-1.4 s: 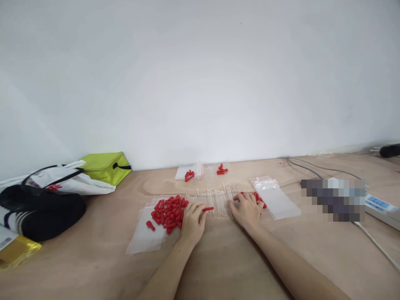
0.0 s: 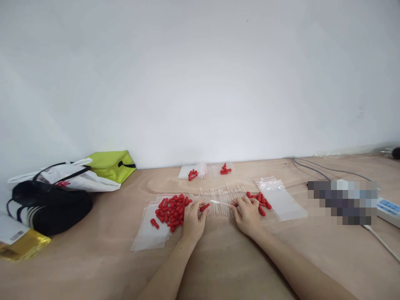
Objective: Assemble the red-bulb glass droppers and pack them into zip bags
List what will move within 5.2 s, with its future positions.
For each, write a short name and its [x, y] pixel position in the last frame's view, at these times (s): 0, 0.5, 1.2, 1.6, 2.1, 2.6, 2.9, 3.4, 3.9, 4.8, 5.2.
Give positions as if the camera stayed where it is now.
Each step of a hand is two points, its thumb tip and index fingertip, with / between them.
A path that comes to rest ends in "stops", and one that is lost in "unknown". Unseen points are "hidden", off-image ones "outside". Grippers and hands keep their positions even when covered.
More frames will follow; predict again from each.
red rubber bulb: [204, 208] [204, 206] [206, 211] [212, 218] [210, 221] [211, 223] [225, 205] [243, 183] [244, 190] stops
clear glass dropper tube: [223, 204] [220, 207] [220, 211] [224, 215] [224, 218] [224, 221] [221, 217] [248, 198] hidden hidden hidden
red rubber bulb: hidden hidden hidden hidden hidden hidden hidden hidden hidden [261, 191] [238, 209]
left hand: [207, 208]/[206, 206] [207, 207]/[209, 204] [211, 211]/[213, 212] [217, 218]/[219, 221] [216, 220]/[217, 224] [218, 223]/[220, 225] [213, 216]/[219, 216] [206, 209]/[207, 205] [208, 212]/[206, 216] [201, 185]/[199, 185] [213, 218]/[217, 221]
right hand: [232, 205]/[231, 209] [230, 209]/[225, 210] [228, 213]/[223, 215] [230, 213]/[226, 216] [230, 215]/[230, 223] [228, 218]/[233, 229] [225, 218]/[224, 221] [249, 196]/[248, 195] [250, 199]/[249, 195] [255, 186]/[257, 187] [238, 211]/[239, 211]

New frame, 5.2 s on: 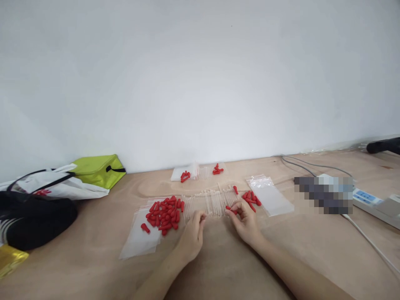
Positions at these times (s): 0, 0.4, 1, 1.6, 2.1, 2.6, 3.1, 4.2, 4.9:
red rubber bulb: [230, 209] [222, 216] [222, 222] [221, 229] [223, 232] [221, 233] [237, 187] stops
clear glass dropper tube: [207, 215] [209, 222] [210, 224] [210, 230] [211, 233] [211, 233] [230, 205] hidden hidden
left hand: [204, 219]/[209, 222] [206, 224]/[211, 224] [208, 227]/[215, 224] [205, 230]/[217, 228] [208, 233]/[218, 231] [209, 232]/[218, 232] [206, 225]/[207, 208] [205, 225]/[208, 222] [201, 215]/[201, 217]
right hand: [229, 211]/[231, 210] [221, 219]/[217, 217] [219, 224]/[214, 226] [220, 231]/[215, 231] [218, 235]/[218, 235] [217, 234]/[216, 235] [234, 193]/[232, 183] [251, 211]/[248, 206] [243, 198]/[240, 200]

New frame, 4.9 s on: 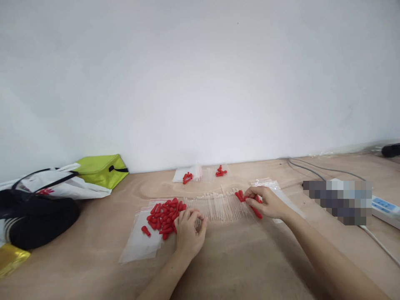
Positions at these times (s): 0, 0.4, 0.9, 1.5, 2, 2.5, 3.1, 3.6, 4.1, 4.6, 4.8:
red rubber bulb: [251, 197] [226, 233] [228, 219] [224, 225] [224, 229] [224, 232] [225, 235] [237, 197] [246, 193] hidden hidden
clear glass dropper tube: hidden hidden [206, 203] [211, 227] [213, 230] [214, 233] [213, 235] [222, 216] [252, 213] stops
left hand: [204, 219]/[203, 221] [212, 200]/[205, 202] [205, 203]/[205, 204] [204, 230]/[213, 226] [204, 231]/[215, 229] [205, 234]/[217, 233] [207, 235]/[220, 232] [209, 235]/[212, 218] [203, 233]/[209, 229] [202, 233]/[207, 231] [197, 228]/[200, 229]
right hand: [249, 202]/[245, 204] [229, 245]/[228, 240] [230, 223]/[223, 219] [225, 227]/[218, 226] [223, 230]/[218, 230] [223, 233]/[220, 234] [221, 237]/[219, 238] [233, 201]/[230, 194] [245, 195]/[243, 186] [244, 189]/[248, 194] [243, 190]/[248, 194]

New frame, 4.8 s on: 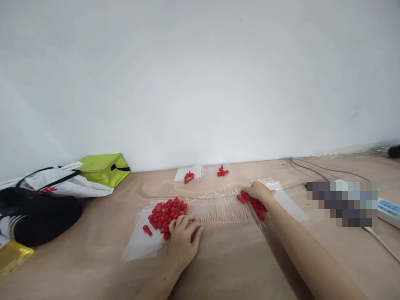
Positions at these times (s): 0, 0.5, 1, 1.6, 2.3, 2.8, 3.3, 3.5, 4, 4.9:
red rubber bulb: hidden hidden [257, 194] [231, 204] [208, 231] [207, 229] [208, 231] [208, 234] [208, 237] [214, 217]
clear glass dropper tube: hidden hidden hidden hidden [230, 231] [221, 226] [219, 231] [220, 233] [220, 236] [228, 222]
left hand: [198, 227]/[201, 229] [195, 226]/[195, 230] [196, 226]/[198, 226] [200, 228]/[202, 220] [207, 233]/[212, 229] [207, 231]/[212, 228] [207, 233]/[213, 232] [209, 234]/[213, 237] [211, 236]/[213, 241] [204, 229]/[206, 215]
right hand: [244, 190]/[249, 195] [249, 184]/[249, 190] [253, 192]/[252, 192] [232, 206]/[232, 207] [233, 231]/[224, 218] [228, 229]/[225, 233] [226, 230]/[220, 232] [225, 231]/[220, 234] [225, 235]/[223, 239] [229, 221]/[229, 226]

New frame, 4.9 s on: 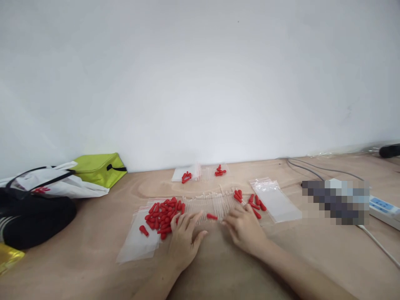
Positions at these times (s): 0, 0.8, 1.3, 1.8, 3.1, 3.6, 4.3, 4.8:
red rubber bulb: [212, 217] [240, 193] stops
clear glass dropper tube: [225, 221] [251, 210] stops
red rubber bulb: hidden hidden [260, 204] [248, 201] [230, 218] [228, 215] [221, 230] [221, 234]
clear glass dropper tube: hidden hidden hidden hidden hidden [208, 206] [207, 232] [209, 234]
left hand: [201, 229]/[204, 214] [194, 224]/[195, 219] [194, 222]/[194, 218] [219, 211]/[211, 192] [220, 200]/[215, 202] [209, 207]/[209, 207] [203, 232]/[206, 237] [204, 235]/[212, 237]
right hand: [226, 220]/[226, 225] [255, 200]/[257, 204] [259, 210]/[263, 215] [245, 199]/[247, 207] [229, 221]/[231, 223] [229, 217]/[226, 216] [220, 233]/[218, 235] [220, 233]/[213, 235]

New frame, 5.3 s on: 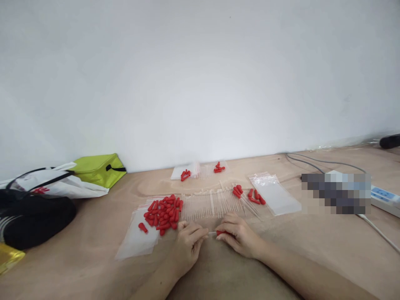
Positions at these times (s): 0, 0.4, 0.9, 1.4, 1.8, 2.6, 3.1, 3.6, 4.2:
red rubber bulb: [221, 233] [224, 236] [223, 232] [247, 178] [245, 190] stops
clear glass dropper tube: [209, 233] [211, 237] [211, 234] [254, 200] [254, 205] stops
red rubber bulb: hidden hidden hidden hidden hidden [258, 194] [242, 204] [223, 217] [222, 226]
left hand: [203, 233]/[211, 237] [207, 236]/[214, 241] [209, 233]/[215, 238] [201, 225]/[204, 223] [201, 226]/[204, 226] [204, 212]/[204, 213] [212, 197]/[210, 202] [199, 227]/[206, 227] [201, 228]/[207, 230]
right hand: [218, 235]/[216, 237] [218, 239]/[218, 242] [217, 237]/[214, 238] [245, 183]/[244, 175] [249, 189]/[252, 190] [261, 200]/[260, 203] [257, 192]/[255, 191] [222, 221]/[228, 223] [219, 230]/[213, 229]

